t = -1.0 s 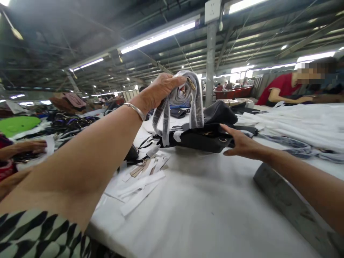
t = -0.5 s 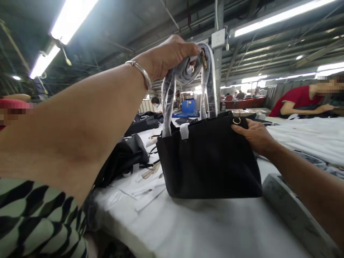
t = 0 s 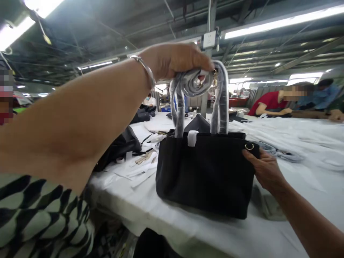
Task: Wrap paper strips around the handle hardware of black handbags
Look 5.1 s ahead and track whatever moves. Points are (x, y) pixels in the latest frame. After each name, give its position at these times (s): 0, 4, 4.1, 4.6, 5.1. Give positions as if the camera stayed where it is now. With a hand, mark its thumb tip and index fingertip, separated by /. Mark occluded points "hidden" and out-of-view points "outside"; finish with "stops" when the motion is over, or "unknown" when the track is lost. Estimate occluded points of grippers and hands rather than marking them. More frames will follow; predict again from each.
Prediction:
black handbag with wrapped handles: (204, 172) hidden hidden (231, 229) (230, 209)
left hand: (214, 73)/(206, 79) (164, 161)/(164, 150) (162, 163)/(160, 153) (159, 165)/(155, 156) (159, 168)/(151, 140)
right hand: (242, 152)/(243, 146) (279, 194)/(283, 200) (284, 198)/(288, 206) (288, 208)/(291, 195) (252, 198)/(252, 188)

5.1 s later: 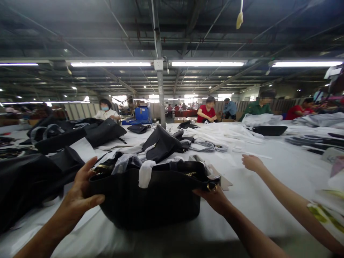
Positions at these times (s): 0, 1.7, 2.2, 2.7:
black handbag with wrapped handles: (150, 193) (212, 131) (179, 132) (179, 132)
left hand: (106, 188)/(96, 159) (165, 138)/(165, 136) (141, 157)/(140, 160) (128, 166)/(129, 164)
right hand: (191, 185)/(192, 178) (211, 139)/(212, 141) (166, 148)/(169, 146) (169, 128)/(169, 127)

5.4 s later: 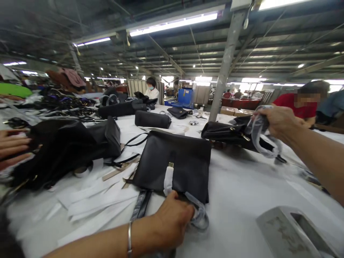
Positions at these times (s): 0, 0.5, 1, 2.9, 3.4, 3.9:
black handbag with wrapped handles: (173, 165) (159, 149) (150, 138) (144, 143) stops
black handbag with gold clasp: (228, 134) (190, 132) (195, 171) (195, 189) (215, 208) (226, 195)
right hand: (258, 107)/(253, 114) (162, 153)/(163, 154) outside (192, 196)/(195, 196) outside outside

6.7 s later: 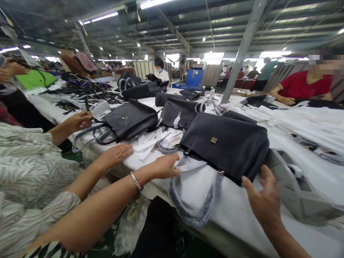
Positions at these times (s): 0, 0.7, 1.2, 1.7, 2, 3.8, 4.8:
black handbag with gold clasp: (225, 145) (228, 144) (224, 150) (224, 150) (225, 150) (233, 126) (233, 130)
left hand: (181, 172)/(180, 160) (201, 149)/(200, 151) (218, 137)/(215, 144) (208, 157)/(207, 147) (208, 158)/(212, 150) (192, 131)/(194, 128) (201, 148)/(199, 146)
right hand: (239, 172)/(249, 162) (202, 150)/(200, 152) (218, 121)/(220, 125) (218, 131)/(218, 135) (217, 136)/(217, 138) (252, 139)/(272, 131) (213, 186)/(218, 188)

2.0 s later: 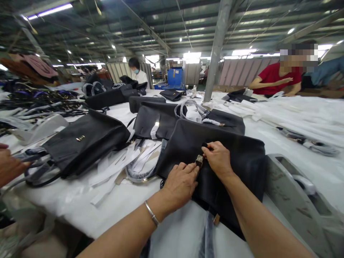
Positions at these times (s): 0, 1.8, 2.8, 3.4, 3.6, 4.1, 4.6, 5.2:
black handbag with gold clasp: (215, 166) (220, 132) (221, 141) (221, 150) stops
left hand: (196, 182)/(200, 168) (172, 144)/(175, 140) (186, 166)/(183, 163) outside/(206, 236) (204, 252)/(198, 244) (225, 237)/(215, 232) (231, 228)/(225, 226) outside/(241, 253)
right hand: (203, 147)/(204, 150) (246, 148)/(267, 135) (205, 242)/(213, 240) (236, 255)/(229, 237) outside outside outside outside

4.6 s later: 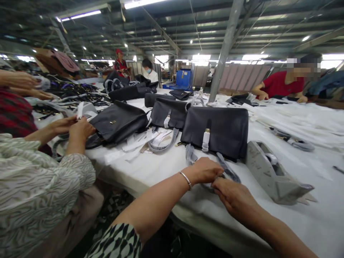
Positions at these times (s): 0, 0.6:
left hand: (218, 179)/(214, 179) (221, 188)/(221, 188)
right hand: (219, 191)/(213, 193) (227, 198)/(223, 191)

